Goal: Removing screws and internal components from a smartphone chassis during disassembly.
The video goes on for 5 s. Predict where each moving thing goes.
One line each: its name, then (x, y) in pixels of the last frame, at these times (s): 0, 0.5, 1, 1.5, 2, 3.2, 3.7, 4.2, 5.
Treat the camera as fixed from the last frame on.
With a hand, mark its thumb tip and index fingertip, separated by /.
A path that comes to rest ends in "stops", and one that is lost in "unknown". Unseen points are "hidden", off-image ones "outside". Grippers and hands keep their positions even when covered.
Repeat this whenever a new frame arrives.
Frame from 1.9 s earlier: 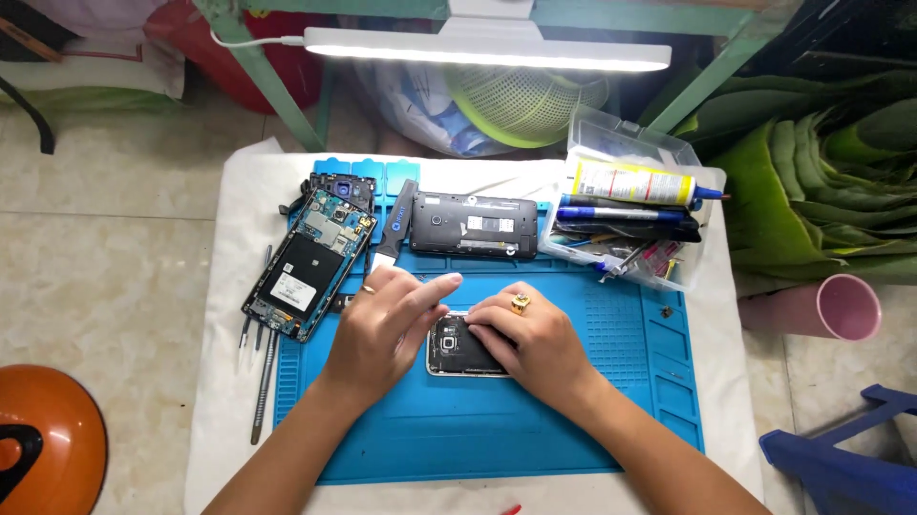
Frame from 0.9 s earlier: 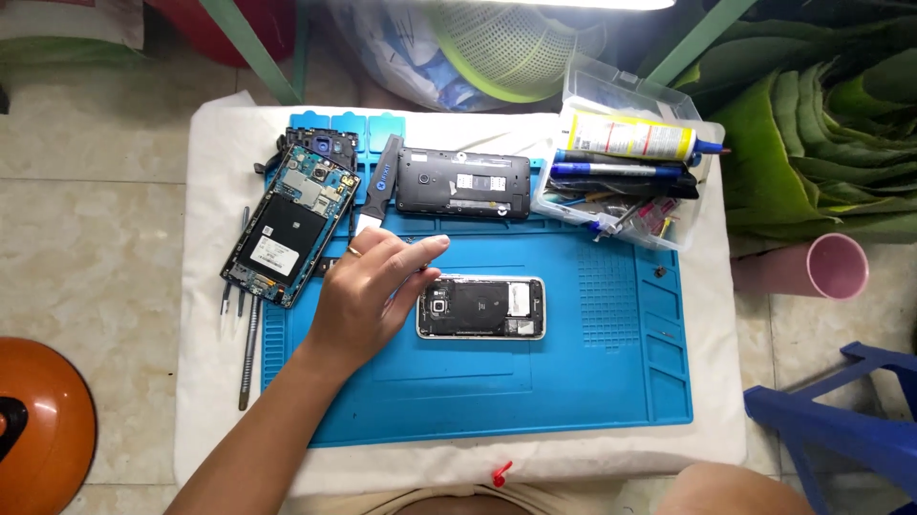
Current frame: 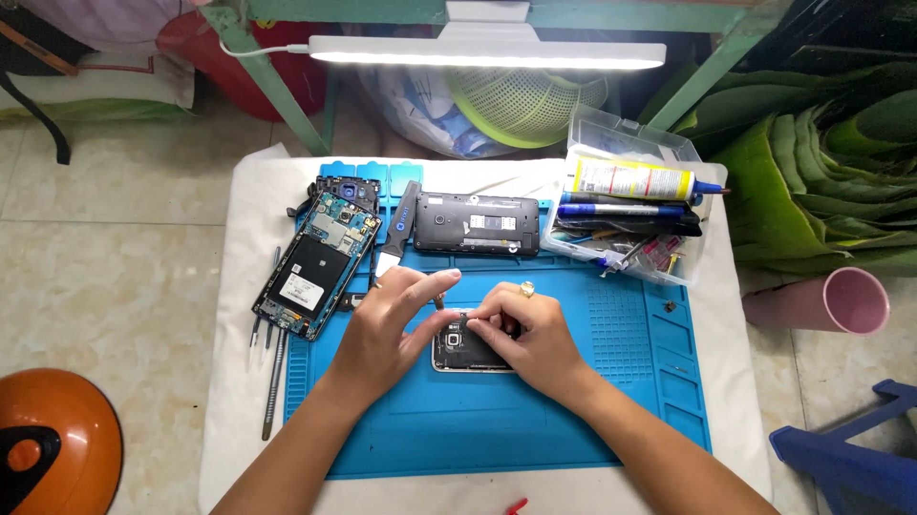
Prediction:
gold precision screwdriver: (438, 300) (438, 298) (437, 295) (414, 288) (424, 294) (410, 296) (438, 307) (444, 312) hidden
left hand: (444, 307)/(456, 271) (453, 305)/(475, 278) (447, 295)/(459, 273) (426, 295)/(396, 249) (435, 301)/(411, 257) (426, 307)/(393, 266) (448, 320)/(436, 289) (454, 323)/(446, 294) (452, 318)/(469, 304)
right hand: (473, 318)/(477, 320) (474, 315)/(477, 316) (473, 310)/(480, 316) (465, 319)/(479, 321) (462, 322)/(478, 323) (470, 363)/(472, 297) (467, 363)/(468, 294) (467, 364)/(467, 295) (464, 362)/(473, 301)

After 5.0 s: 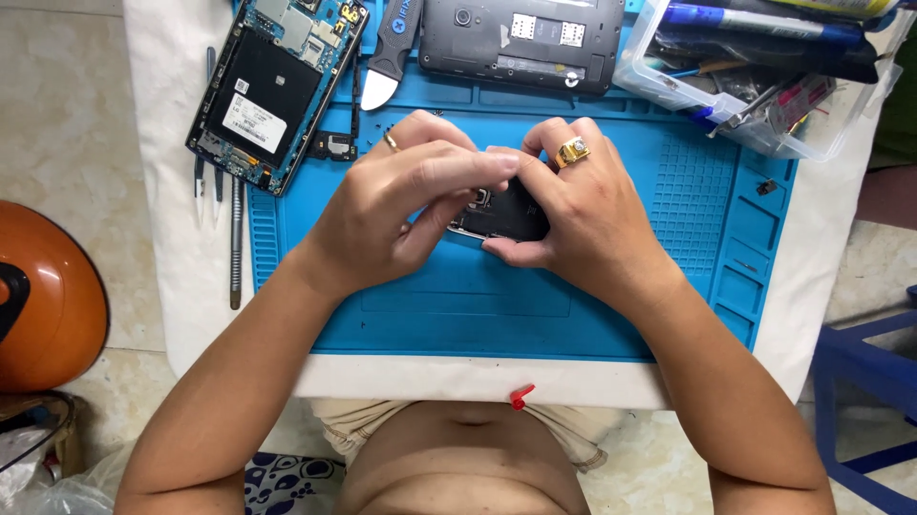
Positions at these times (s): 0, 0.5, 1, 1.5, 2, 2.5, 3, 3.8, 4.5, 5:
gold precision screwdriver: hidden hidden hidden hidden hidden (389, 88) (406, 111) (428, 130) (420, 134) (457, 197)
left hand: (474, 187)/(505, 168) (473, 183)/(495, 166) (476, 192)/(495, 165) (481, 198)/(499, 171) (474, 188)/(492, 160) (403, 102)/(363, 26) (421, 122)/(376, 44) (445, 140)/(404, 64) (435, 144)/(394, 69) (464, 211)/(462, 171)
right hand: (479, 240)/(501, 160) (480, 241)/(495, 157) (481, 240)/(498, 157) (480, 240)/(489, 151) (484, 241)/(492, 151) (477, 228)/(494, 147) (483, 193)/(492, 150) (484, 187)/(502, 192) (484, 188)/(501, 188) (492, 179)/(503, 184)

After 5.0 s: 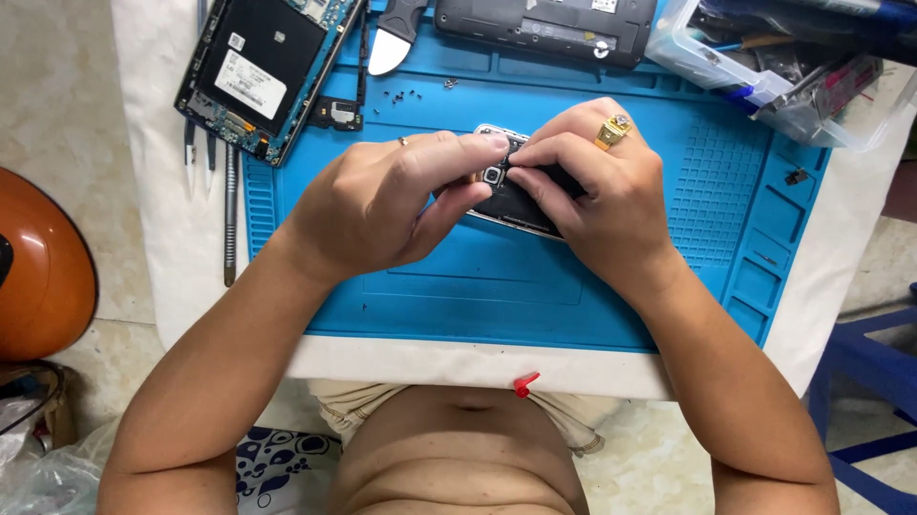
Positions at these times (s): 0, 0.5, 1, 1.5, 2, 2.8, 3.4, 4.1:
gold precision screwdriver: (474, 176) hidden hidden hidden hidden (459, 144) (468, 148) (470, 150)
left hand: (480, 192)/(482, 148) (481, 193)/(493, 158) (492, 203)/(524, 195) (503, 226)/(526, 201) (498, 210)/(535, 191) (461, 154)/(431, 68) (470, 162)/(443, 93) (481, 167)/(452, 104)
right hand: (509, 158)/(520, 164) (510, 158)/(517, 164) (512, 156)/(519, 165) (512, 160)/(528, 167) (520, 163)/(529, 167) (505, 176)/(527, 182) (501, 176)/(530, 183) (501, 176)/(536, 186)

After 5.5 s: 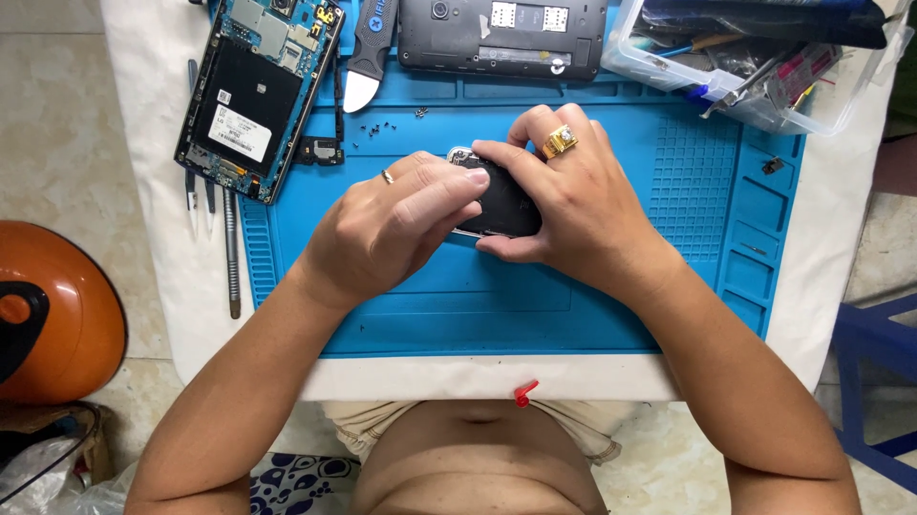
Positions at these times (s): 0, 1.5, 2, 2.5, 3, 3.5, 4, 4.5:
silver-edged smartphone with exposed black back: (509, 199) (511, 209) (511, 213) (510, 210) (520, 217) stops
left hand: (470, 205)/(471, 179) (482, 195)/(518, 174) (480, 196)/(519, 175) (490, 207)/(525, 189) (495, 202)/(530, 188) (490, 215)/(540, 200) (498, 204)/(529, 186) (496, 210)/(530, 192)
right hand: (478, 241)/(478, 146) (473, 234)/(476, 150) (475, 237)/(476, 155) (472, 233)/(474, 157) (471, 233)/(463, 150) (473, 235)/(467, 156) (473, 235)/(462, 152) (474, 230)/(466, 160)

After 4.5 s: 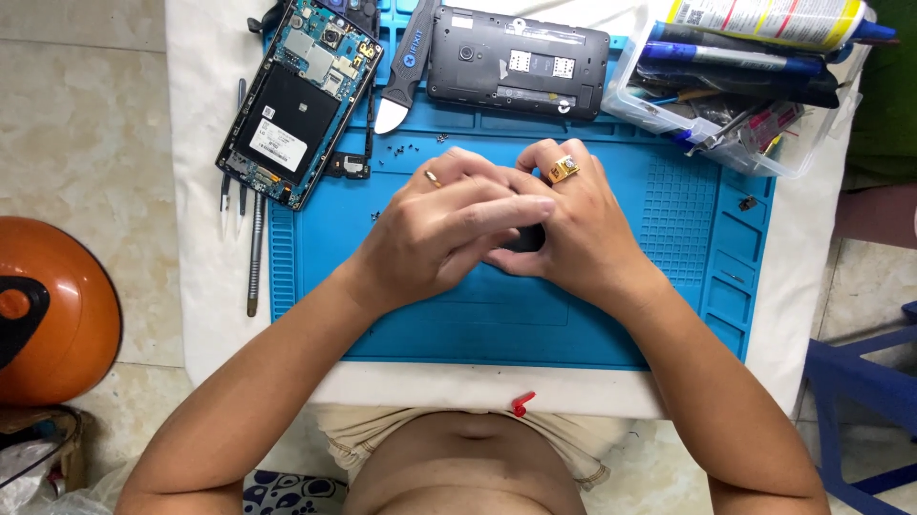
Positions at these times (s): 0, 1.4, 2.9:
gold precision screwdriver: hidden (478, 193) (373, 102)
left hand: (511, 221)/(543, 206) (483, 204)/(490, 163) (387, 107)/(349, 66)
right hand: (484, 244)/(481, 181) (479, 255)/(496, 174) (516, 226)/(537, 210)

